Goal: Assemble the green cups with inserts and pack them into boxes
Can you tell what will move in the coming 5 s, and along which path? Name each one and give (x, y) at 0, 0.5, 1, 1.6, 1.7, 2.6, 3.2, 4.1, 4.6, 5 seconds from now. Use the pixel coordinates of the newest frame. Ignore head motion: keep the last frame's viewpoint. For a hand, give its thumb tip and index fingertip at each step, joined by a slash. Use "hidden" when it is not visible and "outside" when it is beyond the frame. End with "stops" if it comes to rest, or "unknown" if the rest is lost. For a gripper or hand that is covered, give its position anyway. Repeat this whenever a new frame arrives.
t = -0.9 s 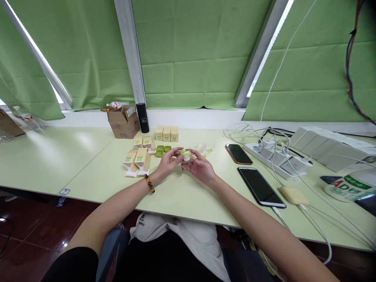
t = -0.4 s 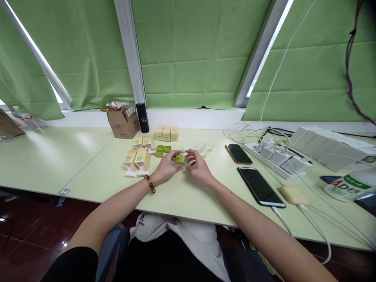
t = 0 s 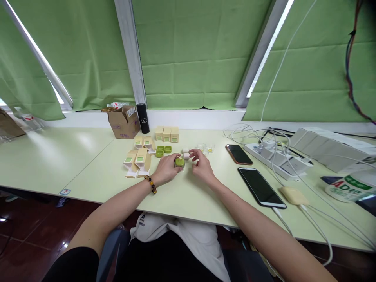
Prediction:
cream paper box with green label: (142, 161) (144, 160) (145, 159) (179, 142) (187, 144) (183, 157) (179, 154) (182, 153) stops
left hand: (182, 169)/(182, 156) (162, 151)/(156, 147) (153, 163)/(144, 159) (180, 154)/(175, 139) (188, 157)/(183, 141) (174, 157)/(176, 152) (181, 164)/(177, 150) (176, 151)/(173, 143) (182, 158)/(180, 147) (182, 157)/(182, 147)
right hand: (193, 167)/(189, 153) (194, 163)/(193, 151) (193, 161)/(192, 150) (186, 156)/(187, 149) (187, 155)/(188, 148) (190, 163)/(186, 158) (189, 164)/(194, 149) (191, 158)/(186, 149) stops

